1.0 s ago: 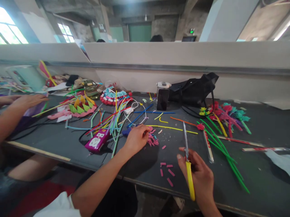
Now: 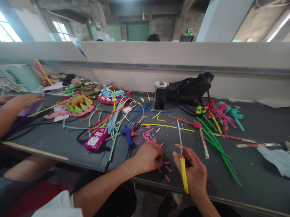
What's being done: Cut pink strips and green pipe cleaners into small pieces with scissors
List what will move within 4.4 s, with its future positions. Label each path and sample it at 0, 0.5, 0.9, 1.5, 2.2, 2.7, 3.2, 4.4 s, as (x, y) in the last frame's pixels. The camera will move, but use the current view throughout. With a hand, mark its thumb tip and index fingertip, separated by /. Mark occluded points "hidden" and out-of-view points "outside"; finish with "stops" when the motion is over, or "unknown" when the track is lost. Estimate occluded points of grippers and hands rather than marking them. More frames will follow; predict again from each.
scissors with yellow and red handles: (182, 156) (169, 157) (168, 158) (167, 161) (172, 160) (181, 160) (182, 160) (168, 159)
short pink strip piece: (161, 159) (151, 132) (154, 134) (154, 136) (156, 137) (168, 158) (168, 160) (155, 135)
left hand: (161, 159)/(162, 159) (152, 131)/(152, 134) (155, 135)/(154, 136) (155, 137)/(154, 138) (157, 140)/(157, 142) (166, 159)/(167, 161) (165, 160)/(167, 161) (156, 138)/(156, 139)
right hand: (176, 154)/(177, 148) (166, 159)/(168, 150) (167, 160)/(167, 151) (164, 163)/(166, 153) (168, 159)/(170, 153) (172, 159)/(175, 149) (173, 158)/(175, 149) (167, 161)/(168, 152)

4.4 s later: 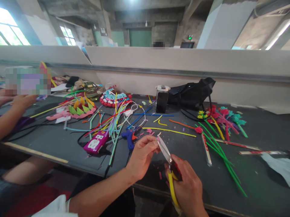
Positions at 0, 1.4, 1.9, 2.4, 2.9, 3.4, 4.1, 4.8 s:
scissors with yellow and red handles: (170, 165) (170, 165) (185, 168) (185, 168) (183, 170) (175, 164) (171, 166) (170, 166)
short pink strip piece: (157, 140) (158, 140) (170, 161) (172, 166) (169, 167) (158, 140) stops
left hand: (159, 143)/(158, 144) (159, 143)/(158, 144) (166, 162)/(168, 164) (171, 169)/(170, 170) (172, 168)/(169, 170) (159, 143)/(158, 143) stops
right hand: (169, 167)/(170, 157) (171, 168)/(169, 159) (175, 164)/(179, 155) (176, 165)/(178, 154) (175, 165)/(176, 156) (171, 165)/(174, 155) (170, 169)/(170, 159) (171, 170)/(169, 160)

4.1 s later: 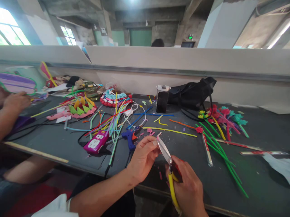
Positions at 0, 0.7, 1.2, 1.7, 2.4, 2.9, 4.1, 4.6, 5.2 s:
scissors with yellow and red handles: (171, 166) (170, 166) (170, 166) (171, 166) (179, 169) (185, 168) (173, 167) (171, 166) (171, 167)
short pink strip piece: (157, 140) (157, 140) (156, 139) (157, 141) (166, 149) (173, 161) (159, 141) stops
left hand: (158, 142)/(157, 143) (158, 142)/(157, 144) (158, 142)/(158, 141) (159, 143)/(159, 144) (165, 150)/(164, 154) (170, 165)/(174, 167) (159, 143)/(158, 145) stops
right hand: (170, 169)/(170, 159) (171, 170)/(170, 160) (169, 168)/(170, 158) (171, 169)/(171, 159) (173, 166)/(176, 158) (177, 165)/(180, 155) (169, 167)/(172, 157) (170, 168)/(170, 158) (172, 170)/(171, 159)

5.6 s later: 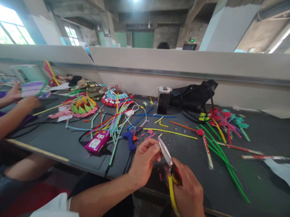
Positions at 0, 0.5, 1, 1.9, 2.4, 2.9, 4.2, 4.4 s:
scissors with yellow and red handles: (171, 169) (174, 168) (183, 168) (191, 158) (182, 155) (186, 155) (186, 149) (191, 148)
short pink strip piece: (159, 143) (160, 143) (150, 133) hidden hidden hidden hidden hidden
left hand: (160, 145)/(160, 149) (161, 144)/(159, 148) (151, 133)/(148, 141) (171, 177)/(171, 172) (171, 176)/(170, 174) (166, 172)/(165, 168) (167, 163)/(164, 161) (174, 173)/(169, 168)
right hand: (171, 171)/(171, 160) (171, 169)/(173, 161) (176, 164)/(179, 159) (183, 160)/(182, 153) (177, 158)/(177, 154) (179, 157)/(180, 151) (178, 150)/(178, 146) (183, 147)/(181, 143)

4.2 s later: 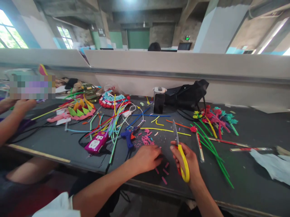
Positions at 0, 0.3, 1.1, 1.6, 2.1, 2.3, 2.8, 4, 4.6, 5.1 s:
scissors with yellow and red handles: (179, 145) (182, 144) (185, 143) (178, 146) (166, 153) (162, 154) (164, 156) (178, 149) (178, 148) (180, 148)
short pink strip piece: (167, 165) (168, 164) (164, 156) (162, 152) (152, 129) (151, 128) (152, 129) (167, 153) (163, 153) (166, 152)
left hand: (162, 159)/(159, 157) (168, 167)/(164, 163) (157, 149)/(162, 146) (159, 155)/(159, 154) (152, 132)/(152, 132) (151, 132)/(151, 133) (152, 132)/(153, 133) (163, 160)/(163, 160) (162, 153)/(162, 153) (163, 156)/(167, 157)
right hand: (171, 146)/(172, 143) (174, 144)/(174, 140) (177, 144)/(175, 140) (169, 146)/(171, 141) (162, 153)/(164, 145) (160, 155)/(161, 146) (161, 157)/(161, 148) (167, 151)/(170, 143) (166, 152)/(169, 142) (168, 150)/(172, 143)

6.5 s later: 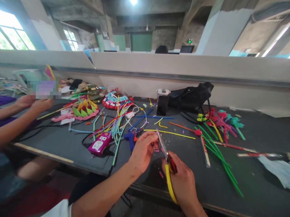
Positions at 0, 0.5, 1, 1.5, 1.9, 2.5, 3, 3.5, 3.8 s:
scissors with yellow and red handles: (167, 160) (175, 156) (186, 154) (185, 153) (185, 154) (172, 160) (167, 162) stops
short pink strip piece: (157, 134) (159, 136) (170, 156) (171, 157) (172, 158) (161, 138) stops
left hand: (158, 136)/(158, 137) (159, 139)/(158, 143) (169, 159)/(169, 159) (169, 161)/(171, 163) (170, 162)/(171, 165) (161, 142)/(161, 144) (160, 140)/(159, 141) stops
right hand: (166, 161)/(165, 154) (168, 156)/(169, 153) (173, 156)/(177, 146) (172, 155)/(177, 148) (173, 156)/(176, 148) (166, 159)/(166, 155) (163, 162)/(164, 154) stops

